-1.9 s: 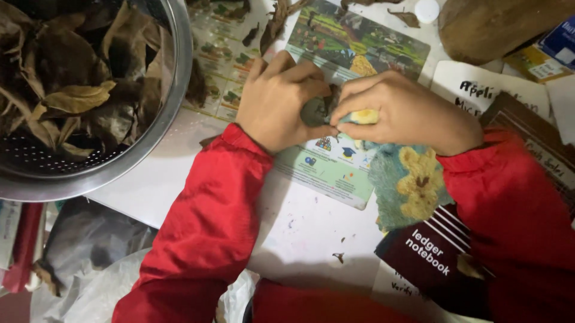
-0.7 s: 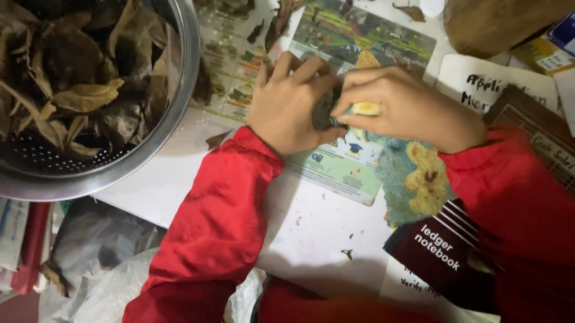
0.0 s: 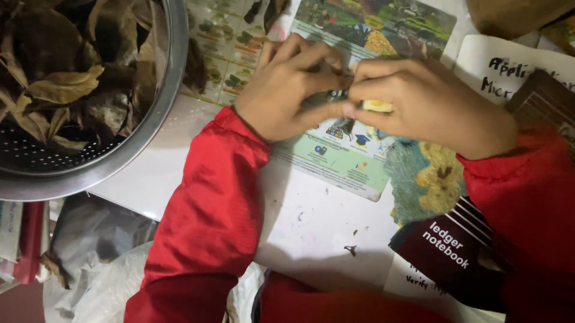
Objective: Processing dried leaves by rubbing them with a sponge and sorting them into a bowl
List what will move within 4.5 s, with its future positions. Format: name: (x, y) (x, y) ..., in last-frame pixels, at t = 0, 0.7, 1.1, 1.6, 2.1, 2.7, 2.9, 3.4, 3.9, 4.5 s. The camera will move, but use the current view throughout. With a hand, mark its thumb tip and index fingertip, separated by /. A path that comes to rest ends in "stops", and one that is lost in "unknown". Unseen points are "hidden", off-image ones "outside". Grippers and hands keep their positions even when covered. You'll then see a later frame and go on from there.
blue cloth with yellow flowers: (420, 170) (429, 165) (422, 165) (421, 175) (417, 176) (421, 172) (422, 173) (433, 153) (435, 161) (428, 159)
small dark dried leaf: (341, 106) (332, 101) (341, 119) (335, 116) (340, 116) (342, 120) (343, 113) (320, 73) (357, 86) (351, 77)
left hand: (354, 117)/(347, 89) (340, 117)/(341, 92) (332, 134)/(344, 87) (334, 135)/(348, 77) (337, 144)/(340, 80) (331, 136)/(342, 82) (334, 136)/(347, 71) (323, 78)/(340, 72) (362, 121)/(354, 106) (352, 139)/(354, 104)
right hand: (357, 113)/(356, 109) (354, 120)/(350, 117) (350, 94)/(357, 91) (346, 123)/(354, 125) (341, 88)/(359, 92) (341, 102)/(361, 110) (353, 79)/(365, 84) (381, 55)/(381, 51) (363, 65)/(366, 64) (364, 65)/(365, 69)

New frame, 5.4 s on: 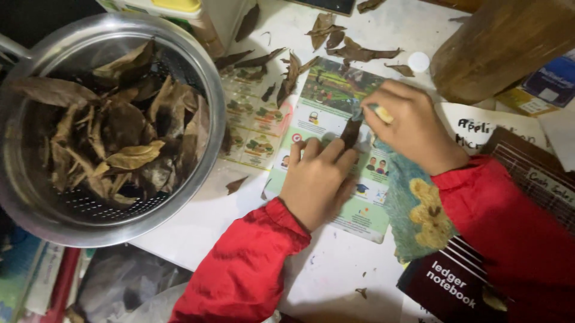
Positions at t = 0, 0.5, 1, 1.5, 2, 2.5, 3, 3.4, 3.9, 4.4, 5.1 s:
blue cloth with yellow flowers: (413, 193) (419, 191) (418, 198) (412, 203) (411, 204) (415, 207) (415, 204) (416, 206) (420, 207) (427, 216) (423, 210)
small dark dried leaf: (350, 135) (345, 155) (341, 156) (347, 147) (344, 142) (343, 139) (100, 159) (126, 183) stops
brown oval dried leaf: (248, 22) (248, 22) (248, 22) (248, 22) (248, 22) (248, 22) (248, 22) (248, 22) (260, 5) (343, 111) (322, 123)
left hand: (349, 185)/(352, 159) (341, 145)/(337, 146) (353, 171)/(352, 130) (352, 179)/(346, 116) (332, 147)/(329, 149) (335, 148)/(331, 142) (104, 192)/(91, 215) (263, 65)/(270, 44) (254, 32)/(261, 11) (333, 108)/(334, 112) (341, 128)/(330, 108)
right hand: (363, 107)/(365, 106) (375, 93)/(373, 94) (358, 161)/(349, 151) (344, 141)/(345, 130) (350, 144)/(354, 136) (356, 123)/(367, 123) (354, 124)/(371, 122) (356, 124)/(365, 119) (358, 125)/(370, 121) (361, 119)/(364, 96) (354, 132)/(360, 137)

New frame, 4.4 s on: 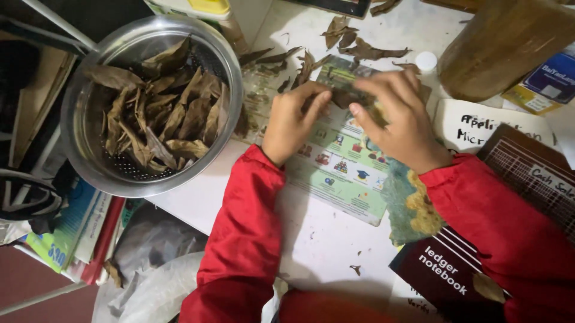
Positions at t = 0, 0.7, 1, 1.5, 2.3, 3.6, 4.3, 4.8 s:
blue cloth with yellow flowers: (411, 193) (411, 190) (411, 194) (404, 195) (400, 195) stops
brown oval dried leaf: (340, 96) (323, 108) (323, 121) (327, 125) (331, 129) (327, 127) (331, 134) (334, 137)
left hand: (331, 93)/(333, 98) (340, 114)/(330, 95) (319, 120)/(331, 109) (345, 145)/(340, 112) (350, 155)/(343, 107) (351, 155)/(330, 112) (349, 162)/(332, 114) (331, 107)/(332, 108)
right hand: (356, 104)/(358, 83) (352, 118)/(357, 123) (364, 122)/(366, 98) (352, 126)/(342, 120) (348, 115)/(341, 114) (336, 136)/(333, 130) (345, 121)/(344, 128) (338, 120)/(342, 123)

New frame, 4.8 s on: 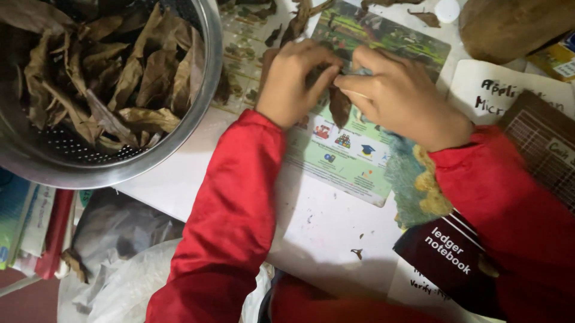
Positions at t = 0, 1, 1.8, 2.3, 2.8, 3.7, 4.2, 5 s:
blue cloth with yellow flowers: (416, 178) (418, 171) (419, 170) (416, 174) (419, 173) (426, 138) (416, 176) (414, 177)
brown oval dried leaf: (340, 106) (340, 115) (347, 125) (343, 128) (343, 123) (350, 77) (328, 85) (333, 104)
left hand: (338, 66)/(339, 67) (332, 78)/(337, 77) (338, 93)/(338, 77) (335, 97)/(336, 79) (329, 99)/(332, 102) (334, 77)/(332, 76) (319, 96)/(324, 85) (327, 115)/(342, 81)
right hand: (347, 84)/(351, 88) (356, 102)/(335, 85) (360, 113)/(336, 95) (350, 114)/(330, 104) (357, 118)/(340, 113) (401, 37)/(402, 34) (348, 81)/(356, 74) (346, 84)/(354, 84)

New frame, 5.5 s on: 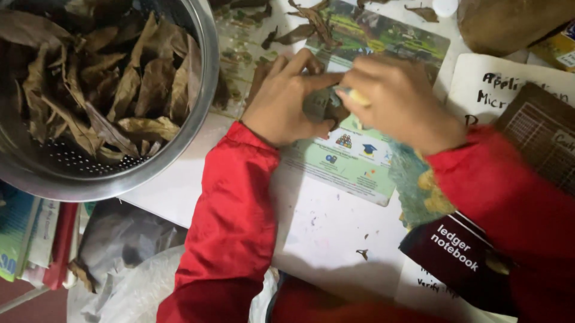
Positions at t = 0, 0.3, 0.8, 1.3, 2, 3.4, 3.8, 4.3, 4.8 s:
blue cloth with yellow flowers: (416, 178) (417, 178) (417, 178) (422, 155) (418, 176) (432, 171) (431, 167) stops
brown oval dried leaf: (336, 109) (337, 109) (340, 107) (344, 104) (343, 90) (310, 110) (222, 122) (81, 140) (81, 140)
left hand: (331, 126)/(349, 77) (333, 132)/(344, 83) (332, 128)/(348, 77) (333, 129)/(352, 93) (339, 101)/(337, 113) (306, 128)/(318, 105) (49, 99)/(30, 88) outside outside
right hand: (345, 89)/(349, 86) (349, 101)/(350, 103) (347, 103)/(351, 101) (383, 45)/(389, 43) (341, 112)/(348, 117) (375, 145)/(358, 138) (361, 141)/(347, 133) (367, 134)/(353, 118) (363, 131)/(354, 125)

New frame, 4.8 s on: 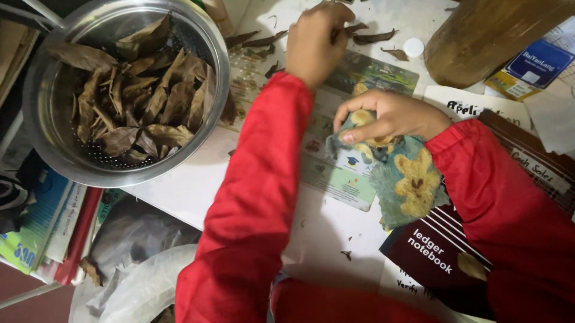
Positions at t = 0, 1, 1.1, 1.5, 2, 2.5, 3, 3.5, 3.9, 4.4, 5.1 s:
blue cloth with yellow flowers: (402, 170) (391, 161) (392, 160) (393, 161) (393, 163) (391, 182) (389, 157) (396, 159) (393, 178) (394, 178) (398, 178)
curled brown dried leaf: (343, 32) (327, 64) (326, 63) (326, 72) (329, 81) (266, 70) (281, 87) (307, 112) stops
left hand: (336, 36)/(352, 19) (342, 75)/(338, 68) (342, 75)/(338, 67) (331, 74)/(339, 67) (342, 99)/(346, 90) (285, 73)/(293, 56) (303, 92)/(315, 79) (318, 130)/(329, 113) (327, 134)/(332, 113) (324, 140)/(336, 108) (326, 142)/(338, 111)
right hand: (343, 141)/(337, 138) (350, 66)/(361, 95) (351, 65)/(362, 92) (348, 72)/(345, 73) (351, 81)/(346, 90) (324, 126)/(324, 110) (355, 66)/(354, 59) (353, 87)/(348, 75) (337, 118)/(326, 109) (337, 127)/(332, 117) (346, 133)/(337, 126)

